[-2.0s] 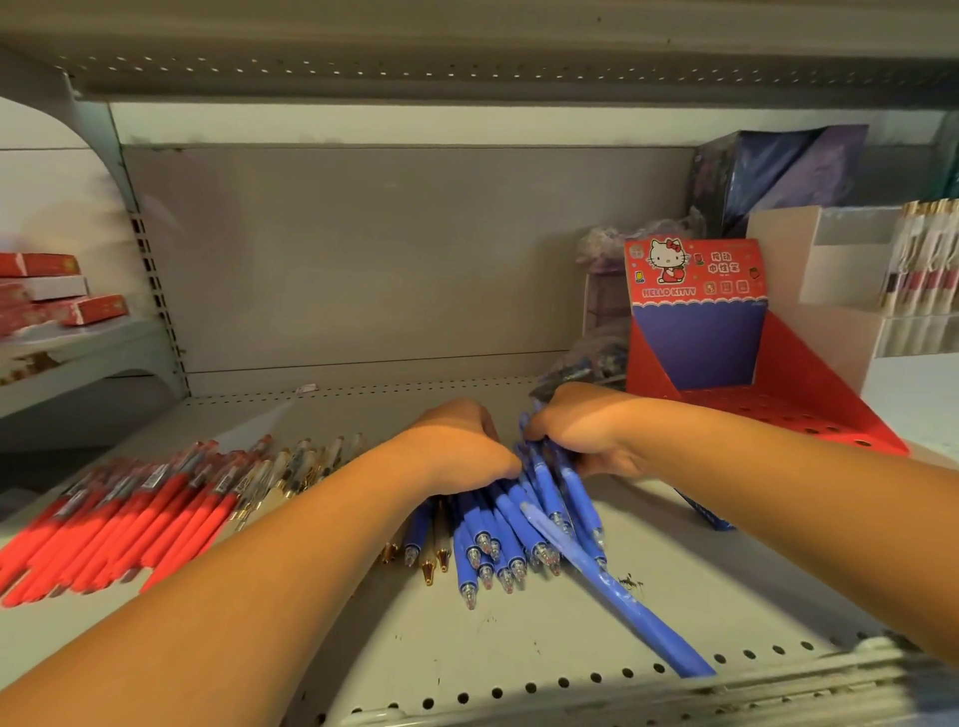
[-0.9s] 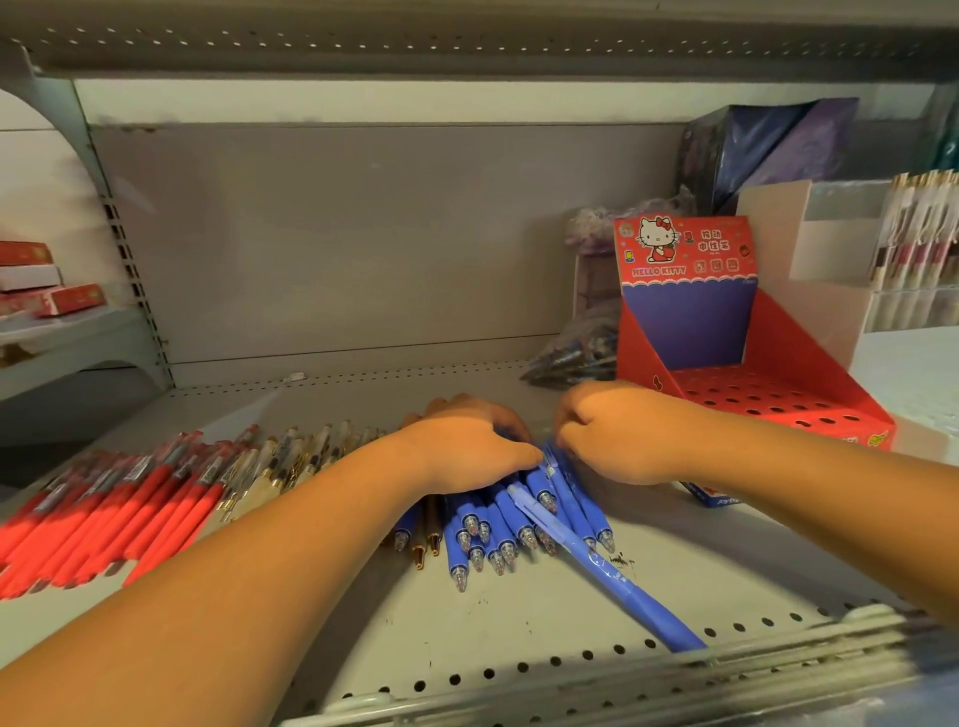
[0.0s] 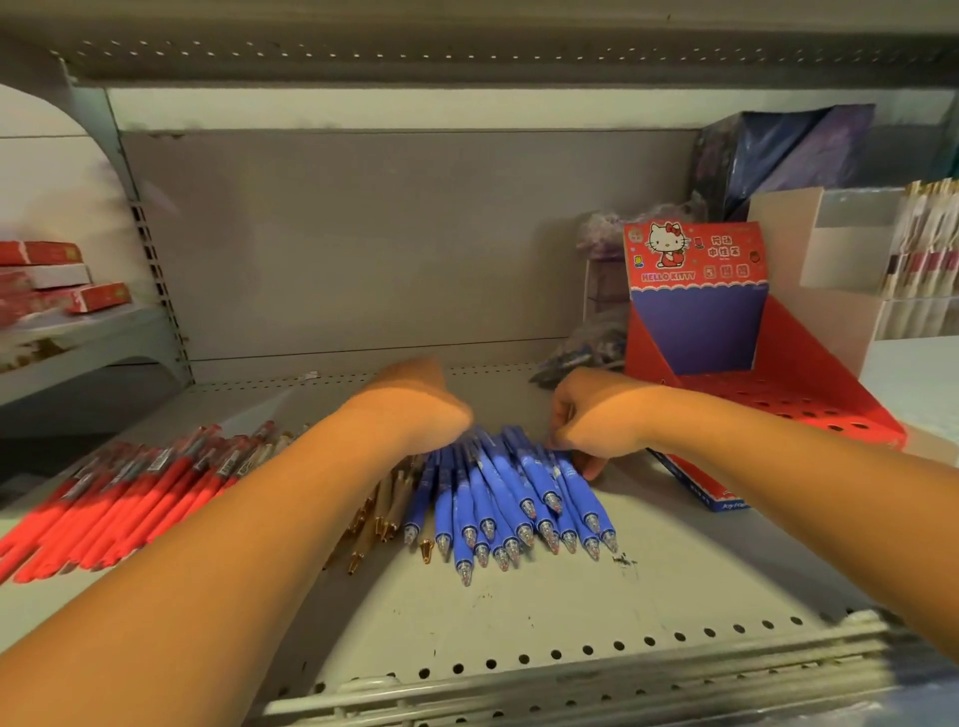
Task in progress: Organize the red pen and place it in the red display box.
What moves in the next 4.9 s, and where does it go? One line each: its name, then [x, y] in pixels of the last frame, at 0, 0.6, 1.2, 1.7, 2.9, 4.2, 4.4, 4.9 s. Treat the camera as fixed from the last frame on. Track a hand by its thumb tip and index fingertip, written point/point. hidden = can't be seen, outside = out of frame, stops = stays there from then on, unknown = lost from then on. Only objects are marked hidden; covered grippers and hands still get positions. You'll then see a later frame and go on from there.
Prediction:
bunch of blue pens: [502, 495] [496, 491] [484, 503] [472, 491] [470, 479] stops
bunch of red pens: [97, 504] [97, 504] [97, 504] [97, 504] [11, 535] [64, 510] [49, 512] [52, 508]
left hand: [449, 418]/[437, 432] [451, 462]/[443, 462] [494, 415]/[496, 409] [440, 397]/[448, 393] [136, 472]/[87, 513] [153, 493]/[137, 502] [151, 488]/[118, 506] [148, 506]/[103, 555]
right hand: [554, 438]/[560, 451] [524, 437]/[536, 442] [483, 587]/[466, 440] [499, 575]/[463, 470] [144, 472]/[185, 465] [173, 443]/[231, 411] [184, 443]/[211, 443] [187, 428]/[199, 443]

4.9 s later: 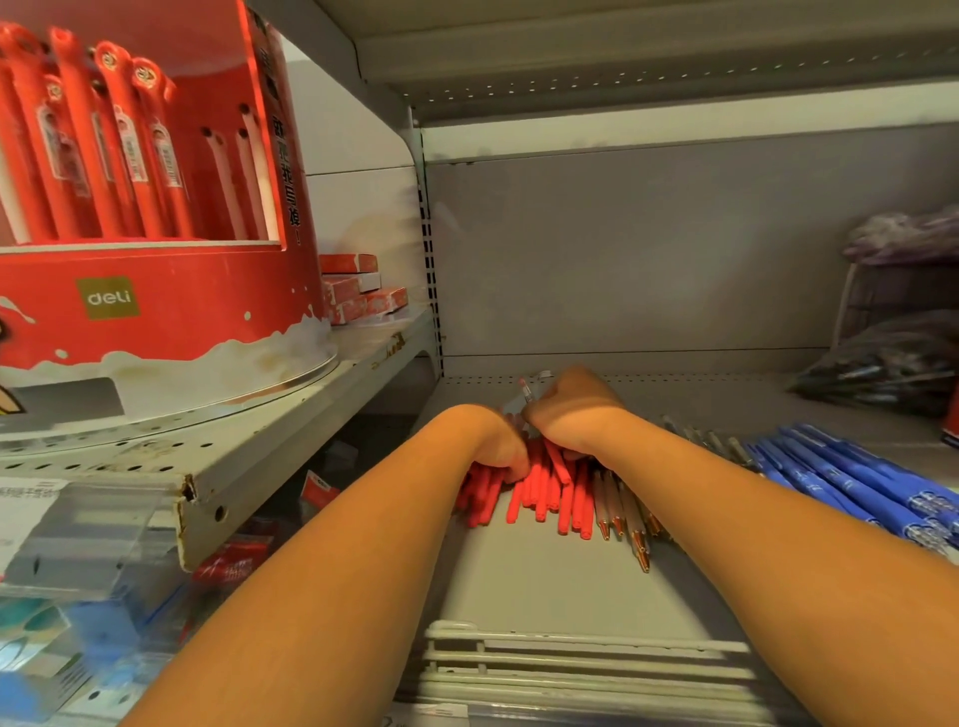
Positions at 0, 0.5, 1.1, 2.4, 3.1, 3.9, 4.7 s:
bunch of red pens: [491, 468] [484, 445] [488, 381] hidden outside outside outside
red pen with clear cap: [554, 454] [556, 448] [577, 354] outside outside outside outside
left hand: [498, 477]/[488, 513] [500, 466]/[488, 468] [507, 400]/[510, 410] outside outside outside outside
right hand: [528, 413]/[544, 426] [532, 404]/[549, 421] [576, 325]/[569, 335] outside outside outside outside

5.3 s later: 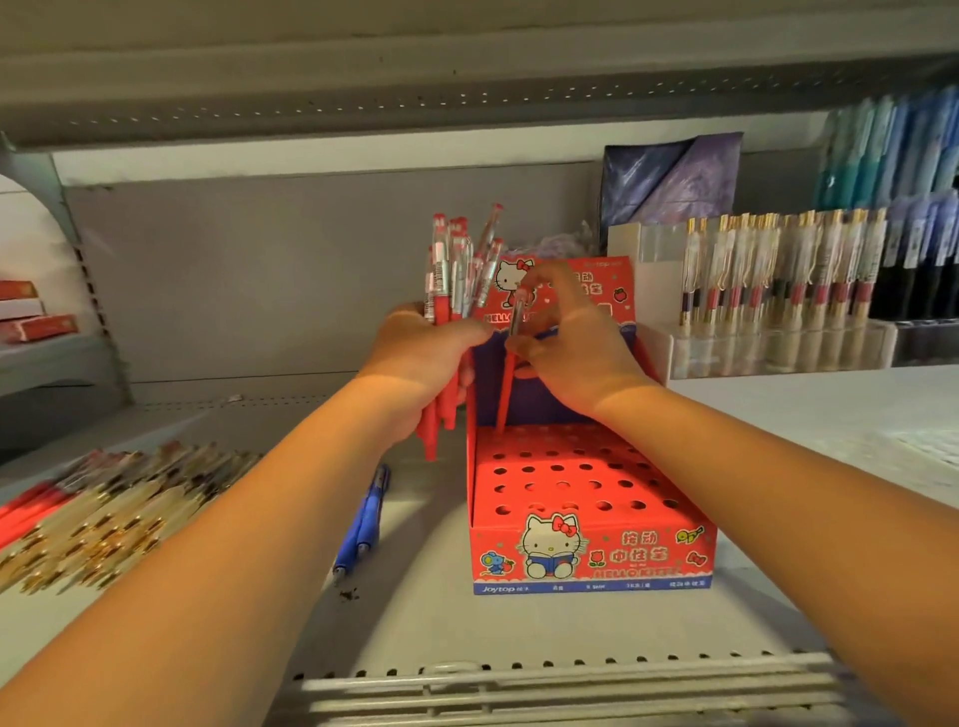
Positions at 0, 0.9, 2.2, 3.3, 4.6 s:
bunch of red pens: [448, 330] [448, 362] [443, 366] [435, 362] [456, 367]
red pen with clear cap: [509, 364] [498, 396] stops
red pen with clear cap: hidden [498, 319] [526, 387] stops
red pen with clear cap: hidden hidden [495, 328] [562, 320] [548, 392]
left hand: [483, 333]/[470, 347] [498, 366]/[483, 369] [490, 354]/[478, 383] [483, 339]/[462, 352] [514, 351]/[494, 359]
right hand: [512, 342]/[515, 293] [497, 309]/[495, 291] [534, 343]/[527, 328] [573, 285]/[597, 242] [504, 330]/[518, 313]

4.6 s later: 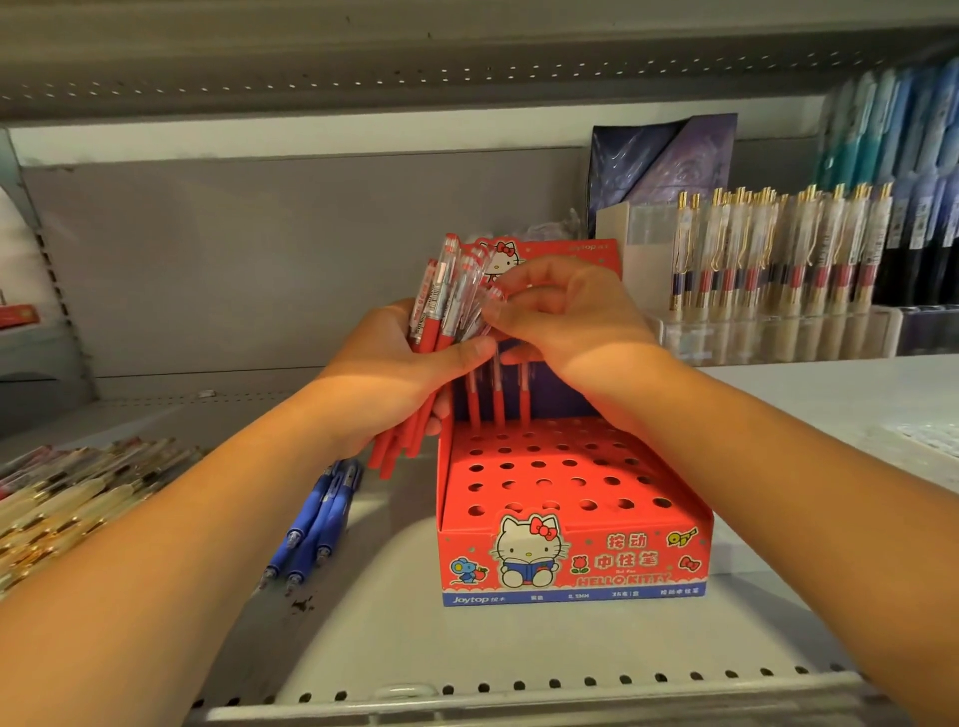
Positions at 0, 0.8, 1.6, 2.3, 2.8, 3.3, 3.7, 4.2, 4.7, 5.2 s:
bunch of red pens: [427, 352] [408, 350] [412, 354] [424, 349] [419, 350] [405, 343] [408, 345] [409, 342] [410, 335] [431, 347]
red pen with clear cap: [457, 337] [553, 322] [552, 376] stops
red pen with clear cap: hidden hidden hidden [467, 336] [477, 355] [563, 327] [571, 352] [580, 369] [584, 375] [584, 375]
left hand: [490, 334]/[469, 345] [462, 321]/[453, 360] [471, 330]/[456, 362] [490, 331]/[475, 366] [480, 327]/[475, 358] [456, 317]/[448, 333] [464, 322]/[452, 349] [464, 319]/[453, 352] [464, 311]/[455, 339] [497, 328]/[487, 343]
right hand: [479, 312]/[494, 293] [569, 264]/[549, 243] [564, 338]/[543, 326] [478, 311]/[493, 304] [507, 299]/[513, 284] [583, 259]/[549, 234] [580, 281]/[537, 264] [597, 321]/[570, 299] [588, 315]/[561, 285] [515, 267]/[528, 260]

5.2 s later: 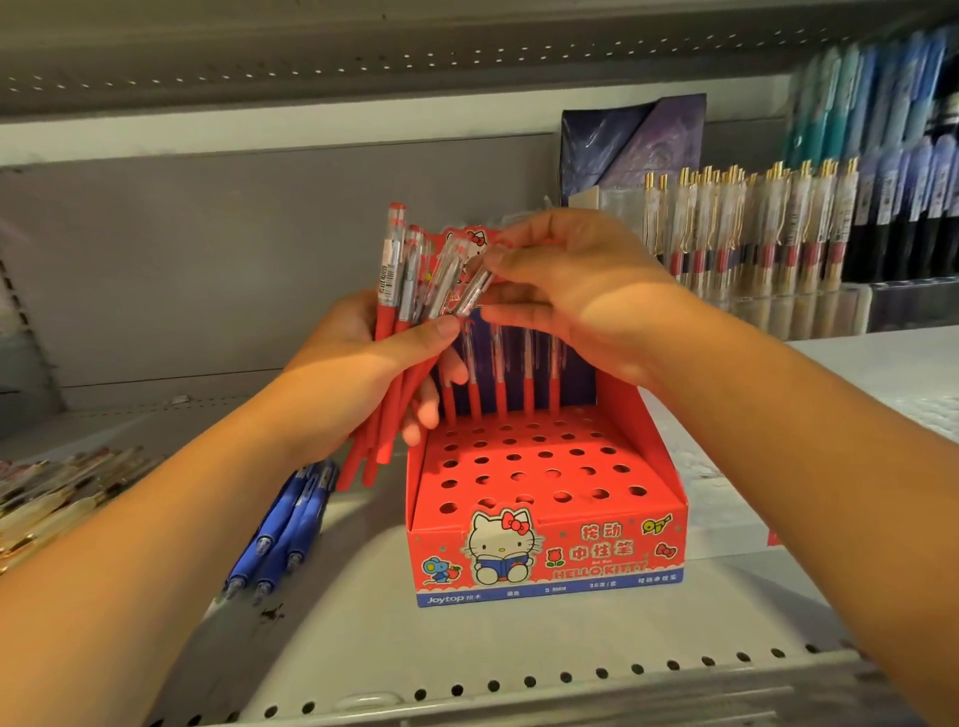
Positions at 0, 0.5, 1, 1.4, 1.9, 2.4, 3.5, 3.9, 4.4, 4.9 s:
bunch of red pens: [396, 342] [390, 347] [389, 347] [391, 346] [389, 342] [383, 340] [374, 341] [375, 345] [389, 341] [387, 323]
red pen with clear cap: [445, 333] [543, 323] [577, 345] [573, 364] [562, 393] stops
red pen with clear cap: hidden hidden hidden hidden [430, 316] [436, 337] [474, 349] [452, 375] [440, 385] [443, 391]
left hand: [462, 320]/[454, 336] [447, 319]/[445, 374] [451, 321]/[442, 378] [454, 321]/[442, 378] [446, 308]/[437, 358] [446, 298]/[445, 363] [424, 297]/[422, 327] [422, 296]/[422, 318] [435, 303]/[432, 322] [433, 294]/[441, 326]
right hand: [480, 256]/[492, 249] [535, 237]/[543, 218] [567, 254]/[560, 228] [565, 275]/[569, 260] [559, 273]/[545, 280] [453, 275]/[470, 274] [466, 300]/[494, 261] [446, 328]/[461, 307] [455, 339]/[429, 325] [448, 302]/[434, 277]

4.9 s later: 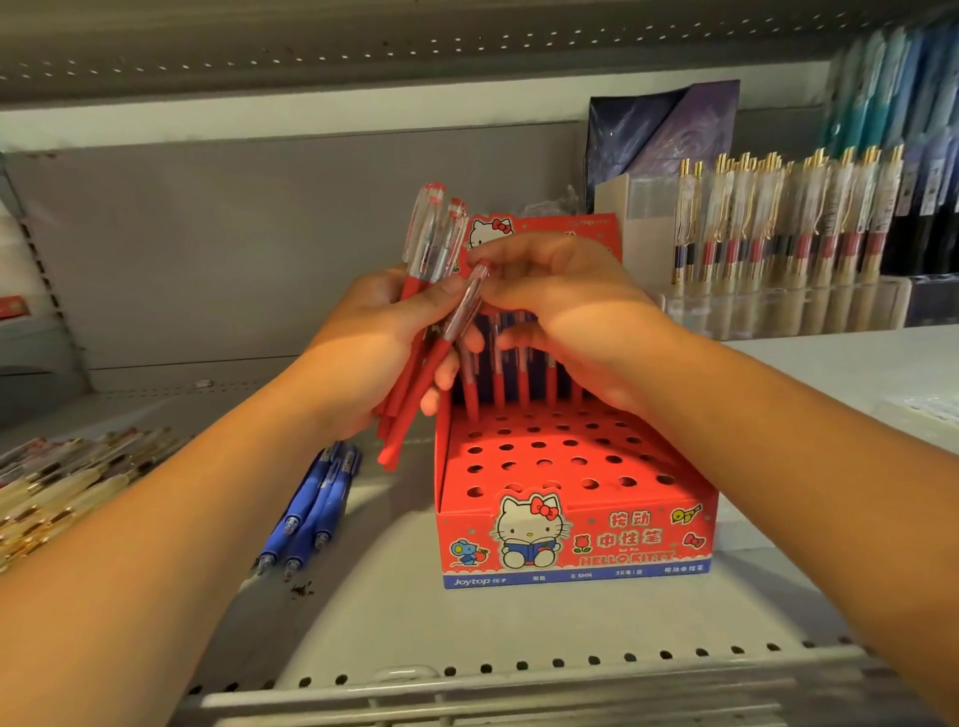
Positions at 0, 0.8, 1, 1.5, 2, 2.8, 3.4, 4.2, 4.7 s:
red pen with clear cap: [436, 360] [519, 322] [512, 329] [514, 333] [498, 370] stops
red pen with clear cap: hidden hidden hidden hidden hidden [434, 370] [533, 315] [525, 369] [525, 368]
left hand: [463, 279]/[470, 312] [449, 281]/[451, 290] [454, 279]/[448, 288] [459, 283]/[468, 301] [466, 290]/[475, 311] [477, 297]/[488, 318] [457, 288]/[473, 307] [465, 310]/[486, 320] [481, 313]/[484, 333]
right hand: [477, 287]/[464, 262] [546, 252]/[528, 229] [535, 263]/[515, 239] [543, 268]/[526, 248] [503, 320]/[484, 314] [479, 290]/[472, 292] [565, 219]/[550, 211] [517, 312]/[501, 316] [495, 250]/[491, 237]

